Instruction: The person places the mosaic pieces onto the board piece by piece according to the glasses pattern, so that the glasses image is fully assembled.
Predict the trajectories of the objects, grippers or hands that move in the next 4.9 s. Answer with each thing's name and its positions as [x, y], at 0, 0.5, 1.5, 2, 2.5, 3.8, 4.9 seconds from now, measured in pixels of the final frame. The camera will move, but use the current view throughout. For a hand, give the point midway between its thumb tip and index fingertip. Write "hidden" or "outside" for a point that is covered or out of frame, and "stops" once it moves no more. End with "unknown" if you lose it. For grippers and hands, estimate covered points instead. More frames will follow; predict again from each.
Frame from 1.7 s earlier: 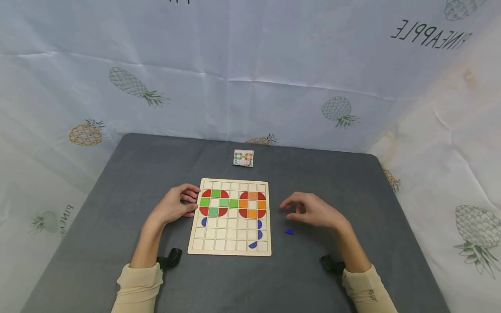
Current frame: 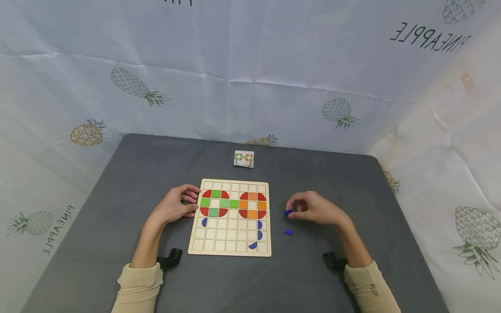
blue semicircle mosaic piece: [288, 213] [242, 217] [201, 233] stops
right hand: [288, 217] [242, 222] [197, 234] [199, 234] [217, 224] [290, 236] [283, 234]

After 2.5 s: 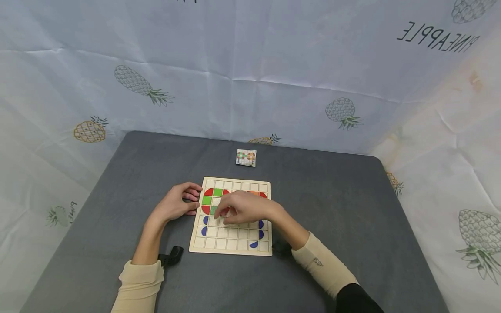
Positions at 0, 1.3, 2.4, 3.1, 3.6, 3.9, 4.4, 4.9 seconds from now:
blue semicircle mosaic piece: hidden [290, 231] [284, 230] [234, 232] [213, 242] stops
right hand: [218, 223] [291, 236] [284, 233] [234, 237] [211, 247] [209, 245] [209, 243] unknown

